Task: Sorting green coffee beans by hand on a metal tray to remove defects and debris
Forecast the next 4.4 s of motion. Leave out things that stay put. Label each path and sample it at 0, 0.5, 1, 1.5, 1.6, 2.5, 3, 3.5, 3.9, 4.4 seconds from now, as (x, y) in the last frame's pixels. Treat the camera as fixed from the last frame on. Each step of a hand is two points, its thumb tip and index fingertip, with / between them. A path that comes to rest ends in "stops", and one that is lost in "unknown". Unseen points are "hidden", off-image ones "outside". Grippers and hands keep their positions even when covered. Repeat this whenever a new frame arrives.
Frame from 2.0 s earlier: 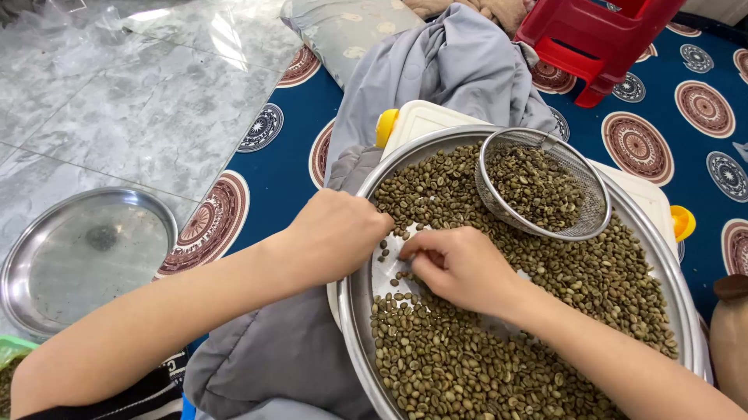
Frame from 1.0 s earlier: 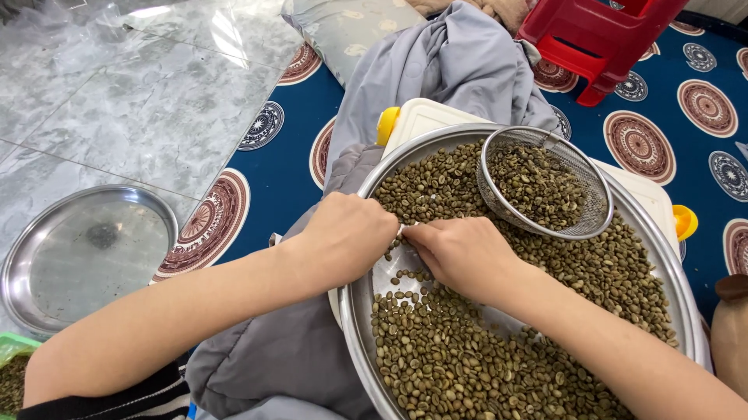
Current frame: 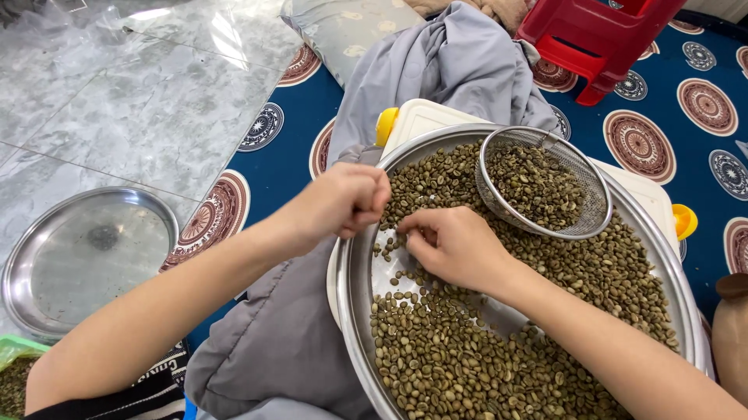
green coffee beans: (497, 303) (496, 304) (497, 305) (494, 299) (494, 299) (488, 293) (487, 299) (481, 311) (482, 311) (482, 288)
left hand: (372, 199)/(377, 208) (370, 228)/(369, 234) (364, 229)/(366, 233) (363, 244)/(366, 246) (359, 232)/(364, 233) (367, 223)/(369, 227) (373, 231)/(373, 236) (370, 219)/(382, 211) (375, 218)/(376, 224) (382, 220)/(381, 226)
right hand: (421, 236)/(404, 234) (412, 235)/(399, 228) (398, 232)/(398, 232) (431, 229)/(412, 233) (415, 239)/(402, 236) (440, 218)/(416, 212) (444, 233)/(426, 222) (426, 242)/(417, 234) (424, 240)/(419, 233) (446, 213)/(432, 212)

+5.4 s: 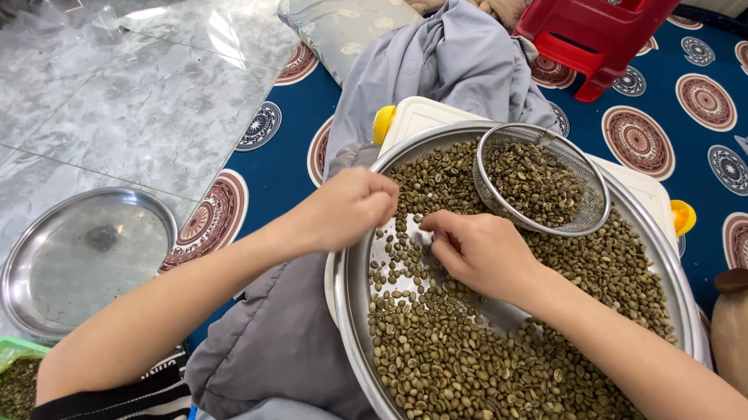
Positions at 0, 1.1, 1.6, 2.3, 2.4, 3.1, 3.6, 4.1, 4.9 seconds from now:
green coffee beans: (479, 303) (474, 307) (481, 320) (479, 322) (478, 322) (477, 332) (480, 333) (480, 336) (475, 294)
left hand: (376, 204)/(380, 233) (377, 266)/(378, 266) (381, 243)/(373, 242) (396, 245)/(389, 255) (410, 234)/(401, 245) (378, 251)/(372, 261) (354, 306)/(346, 299) (353, 274)/(353, 269) (386, 229)/(376, 241)
right hand: (443, 240)/(424, 227) (452, 255)/(441, 248) (435, 258)/(415, 254) (432, 270)/(422, 269) (431, 271)/(420, 263) (403, 275)/(396, 274) (411, 284)/(394, 270) (387, 274)/(390, 275) (422, 229)/(408, 231)

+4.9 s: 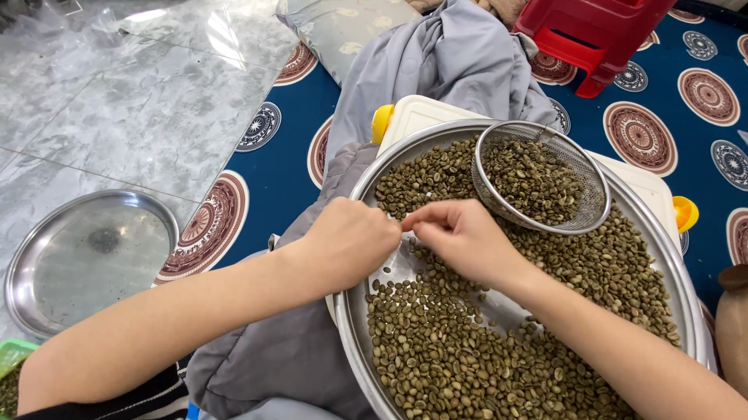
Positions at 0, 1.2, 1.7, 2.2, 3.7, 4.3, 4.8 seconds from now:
green coffee beans: (473, 292) (473, 306) (475, 287) (475, 287) (471, 300) (469, 318) (475, 316)
left hand: (384, 228)/(374, 239) (376, 204)/(370, 204) (379, 219)/(364, 224) (380, 216)/(379, 215) (402, 179)/(405, 181) (399, 236)/(404, 233) (408, 248)/(409, 241)
right hand: (420, 227)/(406, 229) (399, 245)/(395, 242) (440, 217)/(431, 214) (434, 228)/(422, 220) (450, 236)/(437, 228) (472, 294)/(456, 294) (453, 261)/(440, 249)

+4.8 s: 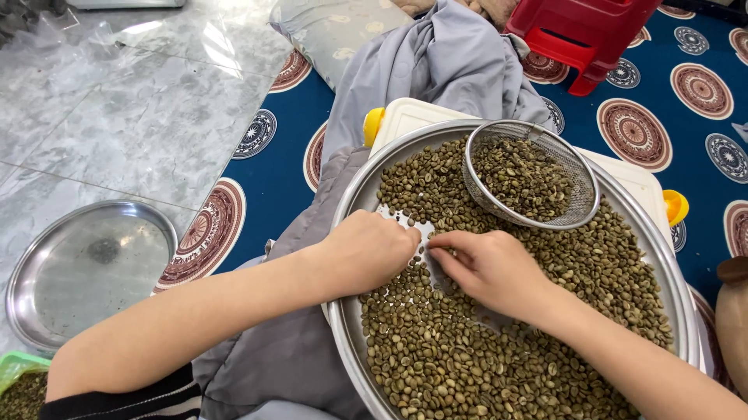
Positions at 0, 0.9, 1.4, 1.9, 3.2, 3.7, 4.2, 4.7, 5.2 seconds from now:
green coffee beans: (467, 309) (471, 293) (463, 310) (470, 292) (489, 298) (485, 305) (490, 303) (493, 303) (516, 299)
left hand: (399, 245)/(400, 238) (423, 187)/(420, 195) (419, 220)/(419, 222) (421, 246)/(428, 252) (443, 243)/(443, 247) (459, 247)/(457, 245) (517, 114)/(525, 118) (543, 141)/(568, 131) (506, 146)/(527, 149)
right hand: (443, 255)/(430, 244) (482, 245)/(470, 256) (456, 252)/(436, 239) (507, 242)/(497, 243) (502, 269)/(487, 260) (495, 268)/(486, 259) (482, 259)/(475, 250) (497, 259)/(490, 249) (534, 143)/(530, 145)

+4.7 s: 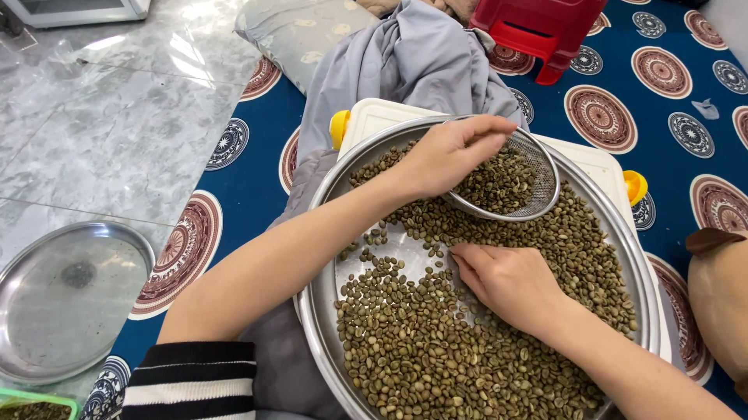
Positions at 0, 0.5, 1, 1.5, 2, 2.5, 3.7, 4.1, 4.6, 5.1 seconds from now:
green coffee beans: (462, 303) (480, 299) (467, 300) (461, 313) stops
left hand: (495, 140)/(518, 128) (454, 148)/(474, 151) (440, 210)/(443, 203) (445, 262)/(452, 257) (443, 245)/(443, 244) (445, 248)/(441, 247) (447, 227)/(457, 243) (434, 245)/(435, 241) (444, 242)/(450, 246) (420, 231)/(433, 227)
right hand: (464, 259)/(458, 250) (485, 143)/(483, 145) (481, 275)/(468, 244) (507, 304)/(493, 284) (486, 262)/(481, 259) (510, 257)/(495, 258) (476, 258)/(475, 256) (471, 257)/(470, 249) (502, 250)/(492, 243) (480, 257)/(464, 247)

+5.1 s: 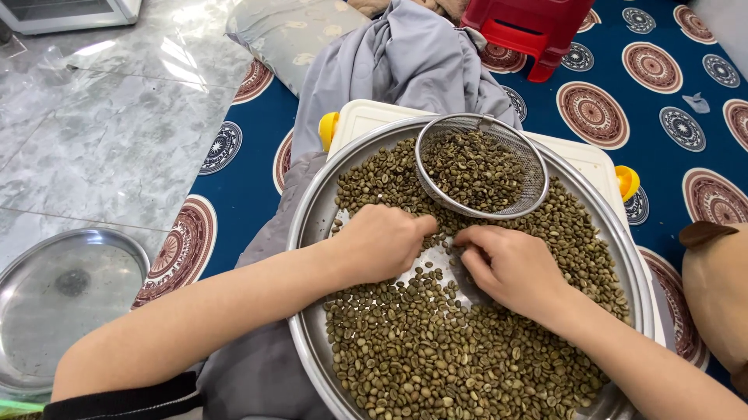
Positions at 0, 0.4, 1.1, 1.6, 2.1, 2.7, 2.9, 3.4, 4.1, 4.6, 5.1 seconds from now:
left hand: (414, 227)/(427, 224) (421, 239)/(433, 238) (428, 238)/(432, 237) (423, 212)/(429, 228) (426, 229)/(427, 224) (409, 226)/(414, 223) (415, 236)/(421, 235) (414, 229)/(420, 231) (434, 233)/(430, 238) (414, 232)/(416, 236) (422, 233)/(423, 234)
right hand: (474, 252)/(458, 243) (470, 254)/(460, 242) (465, 259)/(456, 252) (475, 257)/(461, 248) (477, 264)/(467, 262) (456, 245)/(445, 235) (447, 244)/(439, 236) (449, 243)/(444, 237) (476, 248)/(463, 249) (458, 254)/(452, 245) (482, 253)/(474, 257)

